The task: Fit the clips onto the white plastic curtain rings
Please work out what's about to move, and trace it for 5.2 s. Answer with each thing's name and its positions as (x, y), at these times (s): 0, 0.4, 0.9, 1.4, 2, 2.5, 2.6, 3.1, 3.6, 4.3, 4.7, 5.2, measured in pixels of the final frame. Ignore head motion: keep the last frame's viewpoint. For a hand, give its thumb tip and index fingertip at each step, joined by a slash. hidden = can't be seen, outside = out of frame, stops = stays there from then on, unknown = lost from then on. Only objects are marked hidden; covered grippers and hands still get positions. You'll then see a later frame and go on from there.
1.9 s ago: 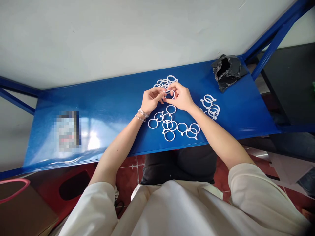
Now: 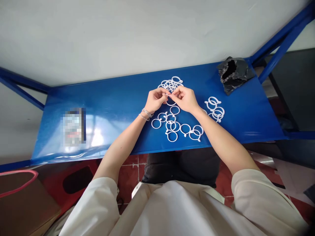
white plastic curtain ring: (171, 100) (172, 100) (174, 97) (177, 97) (178, 97) (176, 98) (176, 98) (176, 99) (173, 100) (170, 90) (169, 89) hidden
white plastic curtain ring: (213, 101) (213, 101) (213, 101) (213, 101) (213, 101) (213, 101) (213, 101) (213, 101) (213, 101) (213, 101) (208, 99) (179, 97)
left hand: (170, 96)/(169, 95) (171, 95)/(170, 95) (170, 94)/(171, 94) (174, 95)/(172, 95) (175, 94)/(172, 96) (176, 95)/(170, 97) (175, 96)/(171, 96) (175, 97)/(171, 96) (174, 96)/(170, 97) (171, 93)/(165, 91) (163, 88)/(159, 89) (179, 105)/(178, 99)
right hand: (166, 96)/(173, 97) (166, 95)/(173, 96) (167, 94)/(174, 94) (171, 95)/(174, 94) (167, 97)/(174, 94) (168, 96)/(174, 95) (169, 95)/(175, 95) (171, 96)/(174, 96) (168, 99)/(173, 100) (212, 90)/(207, 88) (209, 97)/(203, 94) (181, 97)/(177, 95)

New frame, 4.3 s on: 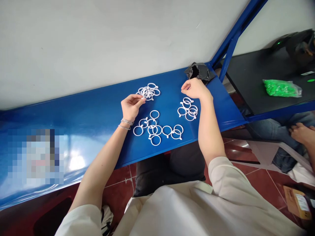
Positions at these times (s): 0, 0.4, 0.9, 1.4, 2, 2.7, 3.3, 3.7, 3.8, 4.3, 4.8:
white plastic curtain ring: (187, 100) (183, 100) (156, 101) (157, 101) (154, 101) (153, 101) (153, 105) (154, 105) (154, 106) (153, 104) (152, 102)
left hand: (147, 98)/(142, 98) (140, 95)/(137, 97) (157, 109)/(155, 104) (155, 109)/(155, 104) (154, 106)/(152, 105) (151, 105)/(151, 103) (150, 108)/(151, 106) (151, 108)/(152, 106) (151, 109)/(153, 106) (156, 111)/(155, 108) (154, 112)/(150, 115)
right hand: (185, 91)/(180, 90) (184, 97)/(178, 96) (159, 101)/(154, 100) (159, 101)/(155, 100) (153, 97)/(152, 97) (150, 104)/(155, 106) (152, 107)/(155, 107) (151, 106)/(156, 108) (152, 107)/(157, 108) (154, 110)/(158, 109) (153, 112)/(152, 112)

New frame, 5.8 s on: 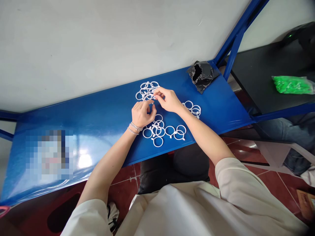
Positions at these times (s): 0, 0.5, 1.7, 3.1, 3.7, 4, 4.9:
white plastic curtain ring: (152, 98) (151, 97) (150, 101) (150, 102) (161, 85) (157, 89) (148, 101)
left hand: (153, 106)/(154, 103) (152, 102)/(147, 94) (153, 103)/(148, 101) (153, 105)/(149, 102) (150, 101)/(149, 100) (161, 114)/(159, 111) (149, 100)/(146, 98)
right hand: (156, 96)/(153, 97) (154, 93)/(153, 95) (149, 97)/(153, 97) (150, 99)/(151, 97) (160, 83)/(163, 86) (157, 87)/(158, 85) (146, 108)/(150, 104)

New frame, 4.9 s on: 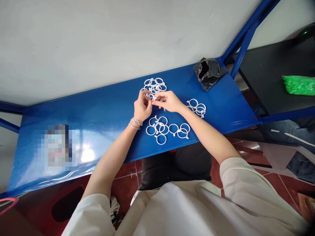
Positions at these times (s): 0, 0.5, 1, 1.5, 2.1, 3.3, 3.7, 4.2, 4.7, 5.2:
white plastic curtain ring: (153, 98) (155, 101) (156, 104) (157, 99) (157, 99) (154, 101) (155, 101) (161, 88) (159, 86) (163, 87)
left hand: (153, 97)/(150, 95) (155, 105)/(155, 109) (154, 97)/(145, 111) (154, 95)/(150, 110) (155, 96)/(153, 98) (162, 103)/(159, 96) (155, 94)/(158, 105) (156, 96)/(156, 100) (161, 98)/(158, 103) (163, 100)/(158, 104)
right hand: (150, 104)/(154, 101) (154, 103)/(157, 106) (150, 99)/(161, 106) (153, 85)/(160, 101) (151, 94)/(155, 96) (156, 95)/(158, 96) (152, 96)/(157, 98) (159, 83)/(166, 94) (157, 79)/(162, 87) (180, 89)/(187, 87)

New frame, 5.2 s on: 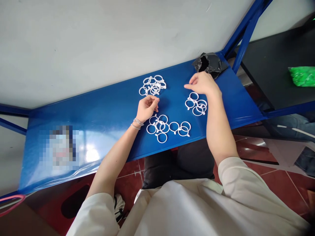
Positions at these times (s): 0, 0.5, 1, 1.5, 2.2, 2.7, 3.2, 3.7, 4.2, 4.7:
white plastic curtain ring: (194, 96) (181, 96) (179, 100) (162, 100) (160, 99) (160, 100) (157, 100) (154, 100) (149, 100) (150, 101)
left hand: (162, 98)/(158, 102) (163, 99)/(158, 103) (164, 101)/(159, 104) (162, 98)/(160, 101) (160, 98)/(159, 101) (161, 100)/(160, 102) (160, 97)/(156, 103) (155, 93)/(155, 100) (163, 101)/(155, 94) (166, 102)/(156, 96)
right hand: (179, 86)/(187, 84) (176, 95)/(179, 92) (175, 101)/(174, 100) (160, 98)/(161, 99) (159, 97)/(157, 99) (160, 99)/(163, 100) (157, 96)/(159, 98) (154, 94)/(159, 99) (152, 94)/(157, 98) (154, 95)/(157, 98)

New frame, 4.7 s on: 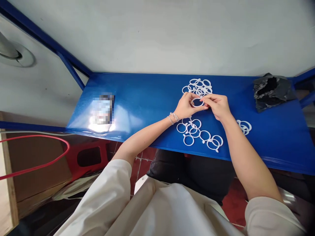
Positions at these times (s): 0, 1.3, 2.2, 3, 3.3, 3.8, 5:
white plastic curtain ring: (197, 102) (197, 99) (199, 102) (197, 100) (190, 91) stops
white plastic curtain ring: (228, 121) (228, 121) (228, 121) (228, 121) (221, 121) (206, 104) (206, 101)
left hand: (207, 108)/(198, 99) (203, 104)/(198, 95) (205, 105)/(199, 99) (198, 104)/(198, 96) (195, 95)/(189, 91) (193, 95)/(188, 95) (202, 97)/(197, 102)
right hand: (200, 98)/(200, 101) (202, 97)/(200, 97) (202, 97)/(201, 98) (223, 120)/(222, 114) (214, 120)/(217, 117) (204, 101)/(205, 101) (203, 97)/(206, 97)

